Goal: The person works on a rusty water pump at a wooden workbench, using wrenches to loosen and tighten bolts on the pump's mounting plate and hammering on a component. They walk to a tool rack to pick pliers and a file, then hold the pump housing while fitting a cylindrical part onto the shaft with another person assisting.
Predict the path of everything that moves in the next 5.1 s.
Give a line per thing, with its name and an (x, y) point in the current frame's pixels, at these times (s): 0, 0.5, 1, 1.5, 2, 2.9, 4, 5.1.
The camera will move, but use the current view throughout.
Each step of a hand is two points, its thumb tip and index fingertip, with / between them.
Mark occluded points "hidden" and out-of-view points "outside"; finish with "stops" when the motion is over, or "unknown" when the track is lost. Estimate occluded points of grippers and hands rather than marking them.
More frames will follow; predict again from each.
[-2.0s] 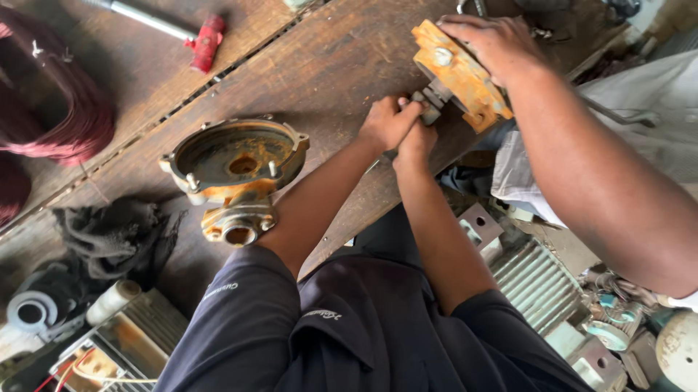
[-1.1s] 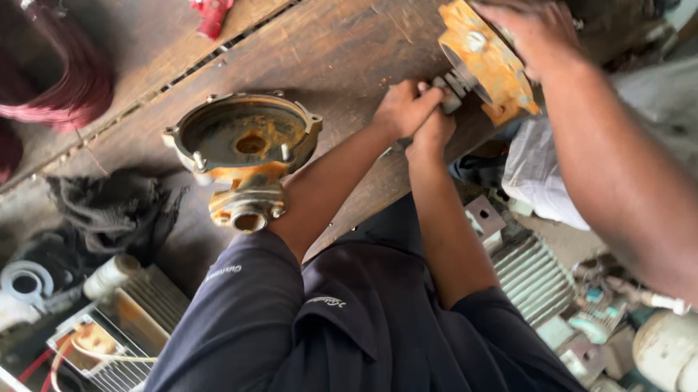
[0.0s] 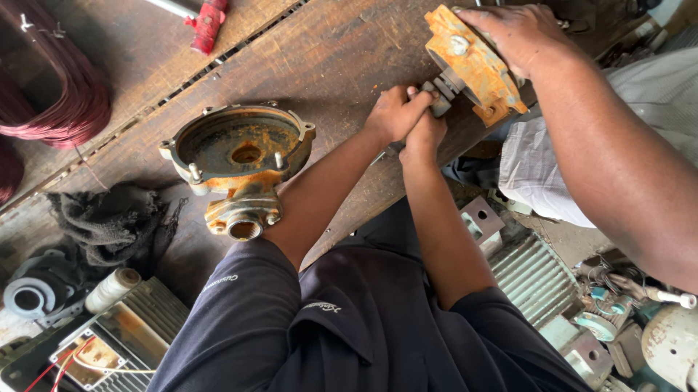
pump rotor shaft with rusty mounting plate: (447, 86) (445, 85) (444, 86) (438, 85) stops

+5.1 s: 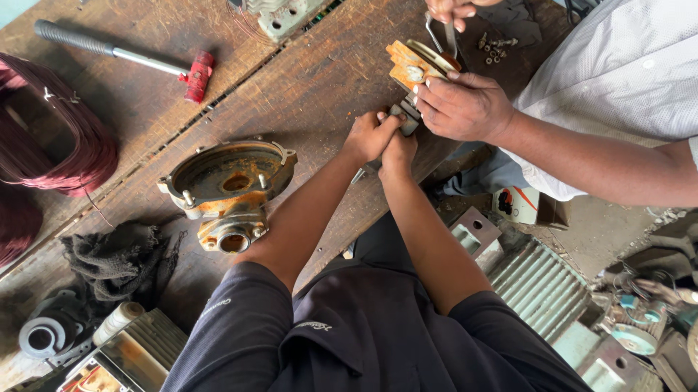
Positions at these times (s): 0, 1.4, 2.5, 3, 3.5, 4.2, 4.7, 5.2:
pump rotor shaft with rusty mounting plate: (410, 109) (410, 116) (414, 123) (409, 128) (417, 140) (426, 156) (420, 148) (424, 143)
left hand: (402, 117)/(389, 127) (391, 109)/(400, 126) (412, 166)/(414, 155) (421, 156)/(395, 153) (416, 164)/(400, 166) (438, 186)/(426, 180) (431, 182)/(413, 184) (430, 172)/(428, 178)
right hand: (384, 106)/(395, 106) (393, 122)/(390, 117) (369, 193)/(380, 151) (382, 195)/(407, 158) (390, 204)/(404, 175) (413, 214)/(408, 200) (396, 207)/(407, 188) (416, 198)/(391, 195)

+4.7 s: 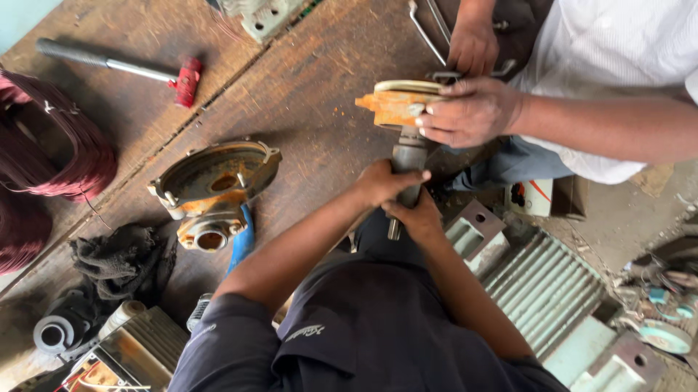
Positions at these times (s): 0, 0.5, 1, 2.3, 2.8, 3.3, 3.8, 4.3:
left hand: (423, 173)/(408, 176) (420, 163)/(422, 169) (425, 170)/(406, 154) (408, 154)/(433, 163) (418, 170)/(411, 162) (407, 150)/(401, 152) (395, 146)/(421, 156) (401, 150)/(429, 161)
right hand: (390, 200)/(402, 181) (407, 190)/(384, 188) (390, 193)/(387, 190) (410, 205)/(415, 184) (396, 206)/(422, 180) (394, 197)/(409, 177) (401, 193)/(401, 179) (400, 204)/(401, 186)

